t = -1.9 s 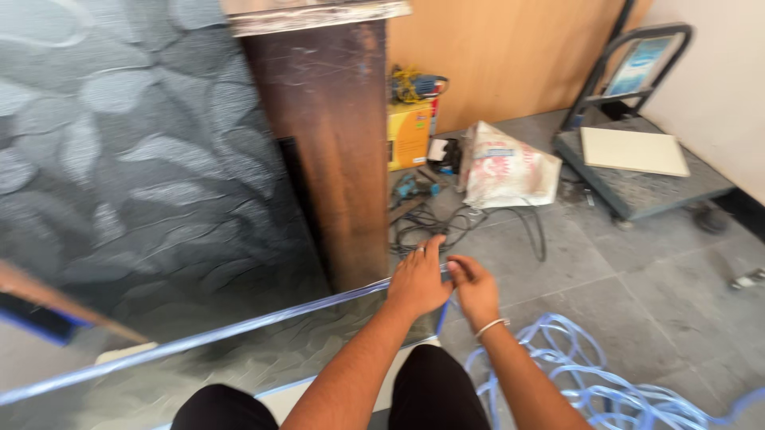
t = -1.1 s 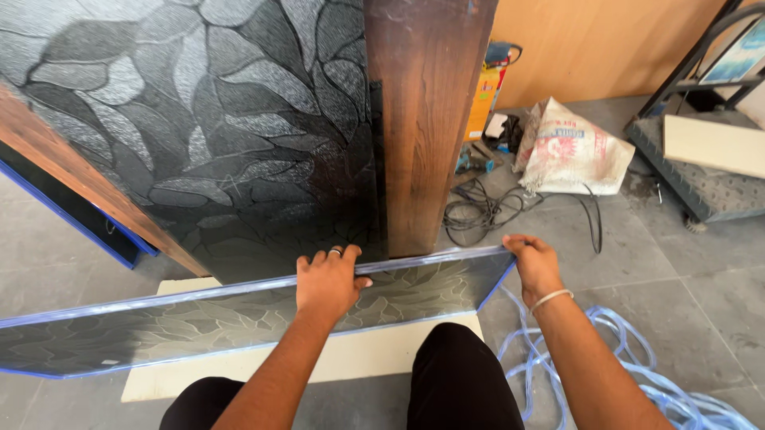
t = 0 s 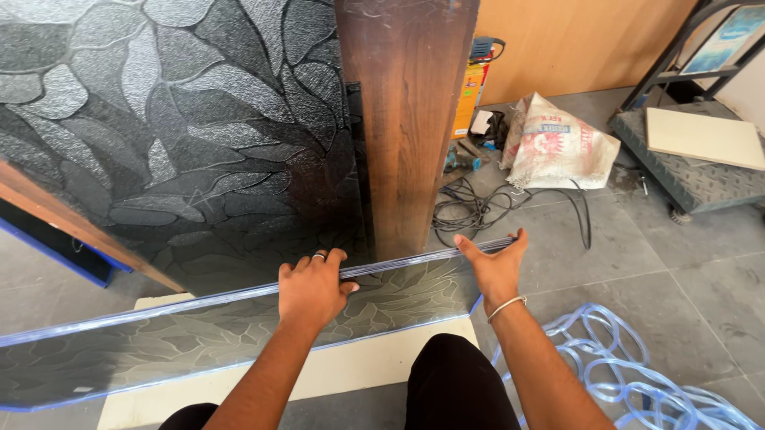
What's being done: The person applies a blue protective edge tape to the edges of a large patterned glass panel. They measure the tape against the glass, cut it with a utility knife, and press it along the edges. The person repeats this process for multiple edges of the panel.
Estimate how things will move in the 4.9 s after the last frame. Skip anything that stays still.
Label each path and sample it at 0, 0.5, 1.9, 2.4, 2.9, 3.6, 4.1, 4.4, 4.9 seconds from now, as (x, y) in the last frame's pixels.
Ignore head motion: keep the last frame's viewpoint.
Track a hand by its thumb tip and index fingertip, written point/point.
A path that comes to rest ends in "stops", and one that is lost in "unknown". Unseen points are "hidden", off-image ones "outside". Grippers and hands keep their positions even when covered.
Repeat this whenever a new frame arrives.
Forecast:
blue-edged patterned glass panel: (239, 331) (241, 332) (262, 328) (301, 220) (159, 101) hidden hidden hidden outside
left hand: (355, 287)/(339, 258) (354, 286)/(337, 258) (109, 356)/(98, 351) outside (13, 330)/(24, 322) unknown
right hand: (458, 238)/(519, 230) (487, 231)/(499, 227) (495, 274)/(501, 273) unknown

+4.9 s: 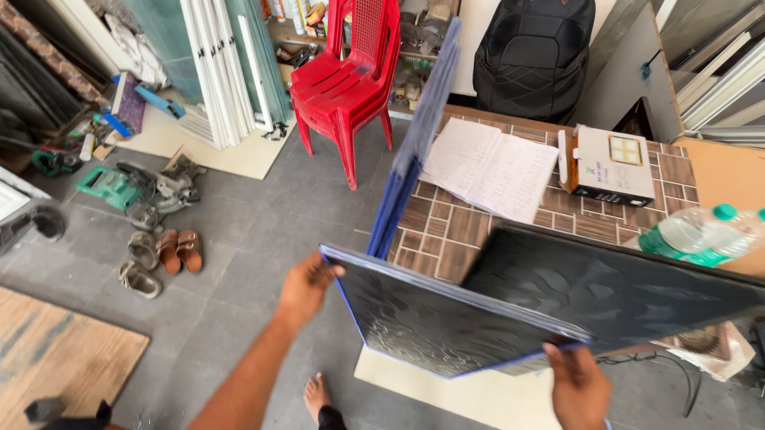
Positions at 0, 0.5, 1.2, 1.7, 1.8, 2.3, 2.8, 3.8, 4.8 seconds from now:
blue-edged patterned glass panel: (436, 322) (403, 296) (370, 191) (371, 133) (374, 134) (383, 141) (389, 146) (411, 142) hidden
left hand: (342, 270)/(341, 257) (317, 202)/(313, 202) (364, 92)/(368, 89) (405, 83)/(410, 82) (410, 83)/(415, 82) (428, 91)/(433, 91) (444, 95)/(454, 88) (366, 244)/(378, 249) outside
right hand: (550, 352)/(556, 339) (563, 358)/(581, 356) (424, 292)/(444, 293) (367, 197)/(372, 205) (369, 197)/(373, 204) (382, 207)/(382, 214) (396, 205)/(393, 218) (369, 272)/(373, 281) outside

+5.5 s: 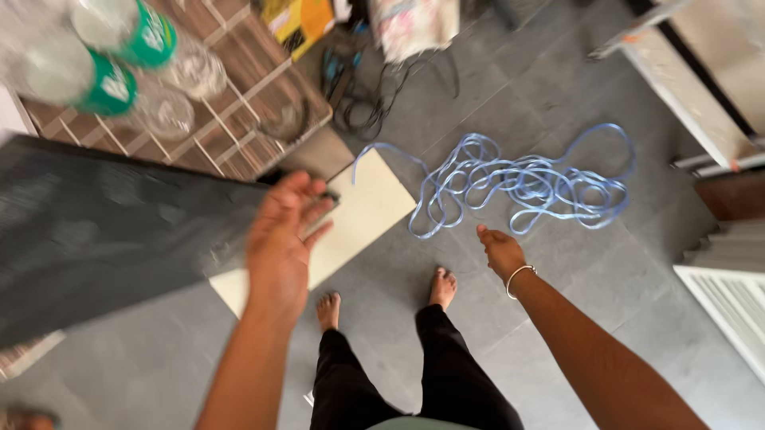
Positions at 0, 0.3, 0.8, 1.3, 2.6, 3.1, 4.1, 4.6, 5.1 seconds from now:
long blue edge tape: (526, 185) (526, 185) (526, 185) (526, 185) (440, 190) (440, 164) (429, 174) (428, 188) (430, 177)
left hand: (292, 202)/(303, 180) (338, 241)/(341, 205) (362, 277)/(364, 273) (371, 306)/(374, 305) (369, 210)/(362, 192) (326, 251)/(323, 260) (302, 253)/(300, 264) (325, 253)/(309, 250) (379, 213)/(380, 210)
right hand: (477, 227)/(476, 238) (477, 224)/(475, 235) (442, 218)/(442, 226) (433, 222)/(433, 226) (375, 204)/(371, 199) (435, 177)/(436, 170) (431, 193)/(419, 177) (424, 205)/(424, 200) (370, 209)/(368, 205)

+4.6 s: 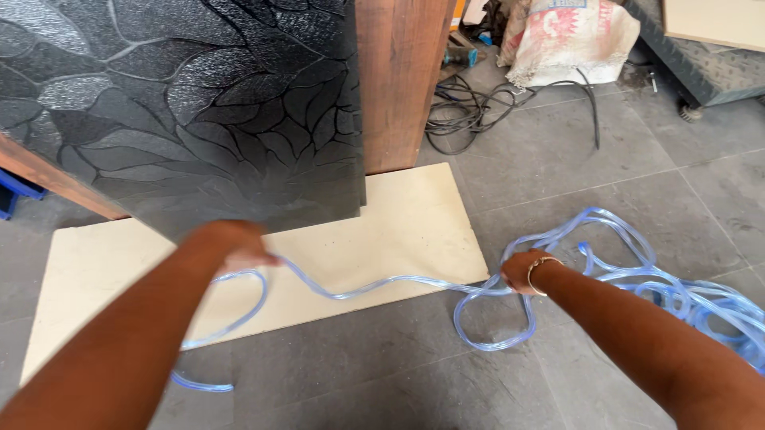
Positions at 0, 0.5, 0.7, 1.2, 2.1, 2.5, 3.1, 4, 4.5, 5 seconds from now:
long blue edge tape: (502, 281) (520, 256) (530, 258) (541, 252) (534, 251) (543, 257) (526, 266) (525, 291) (538, 261) (552, 265)
left hand: (295, 267)/(268, 255) (452, 218)/(448, 225) (429, 213)/(423, 232) (343, 194)/(335, 214) (397, 187)/(388, 208) (377, 192)/(374, 211) (417, 186)/(408, 209) (410, 188)/(407, 212) (393, 181)/(388, 205) (364, 194)/(361, 190)
right hand: (506, 288)/(505, 282) (435, 207)/(431, 204) (434, 206)/(435, 199) (547, 185)/(560, 179) (500, 165)/(494, 181) (508, 189)/(517, 174) (454, 174)/(447, 170) (391, 174)/(381, 189) (486, 160)/(487, 176) (527, 181)/(539, 193)

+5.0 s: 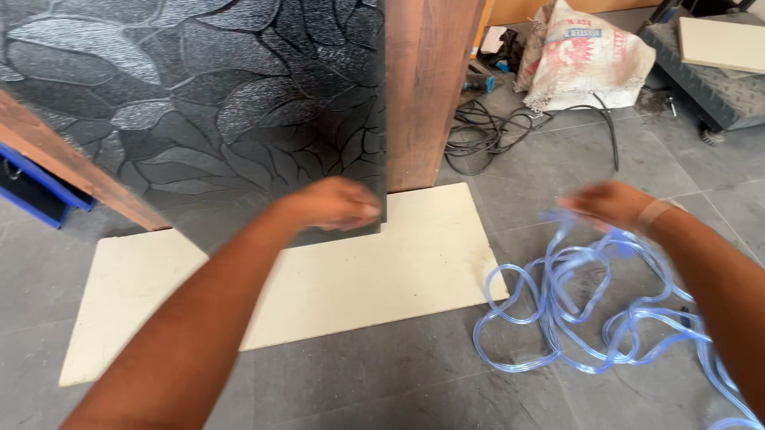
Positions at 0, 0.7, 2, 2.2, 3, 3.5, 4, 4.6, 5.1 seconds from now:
long blue edge tape: (574, 287) (563, 272) (504, 241) (304, 229) outside outside hidden hidden hidden
left hand: (389, 211)/(385, 207) (390, 206)/(381, 231) (254, 287)/(249, 282) (252, 253)/(236, 233) outside outside unknown
right hand: (547, 200)/(559, 212) (552, 185)/(560, 201) (366, 256)/(365, 266) (331, 229)/(329, 238) outside unknown

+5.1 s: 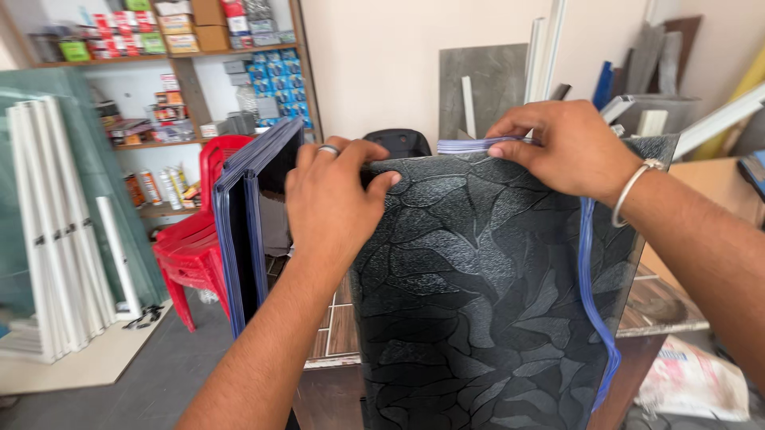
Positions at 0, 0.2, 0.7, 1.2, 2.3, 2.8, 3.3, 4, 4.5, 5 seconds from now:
long blue edge tape: (587, 263) (578, 250) (568, 240) (497, 247) (487, 250) (491, 249) (490, 250) (676, 202) (642, 220) (667, 212)
dark leaf-patterned glass panel: (490, 305) (496, 290) (492, 288) (503, 297) (501, 291) (502, 291) (508, 291) (507, 298) (502, 296) (512, 298)
left hand: (393, 180)/(377, 159) (379, 184)/(350, 157) (356, 185)/(332, 147) (364, 197)/(338, 148) (362, 202)/(346, 146) (364, 205)/(348, 162) (418, 218)/(382, 143) (413, 237)/(361, 199) (388, 131)/(381, 89) (447, 227)/(421, 160)
right hand: (492, 155)/(491, 137) (481, 152)/(479, 134) (461, 147)/(458, 132) (387, 161)/(381, 148) (387, 164)/(378, 155) (383, 168)/(379, 156) (390, 176)/(387, 163) (547, 155)/(542, 137) (539, 162)/(529, 143) (559, 160)/(552, 143)

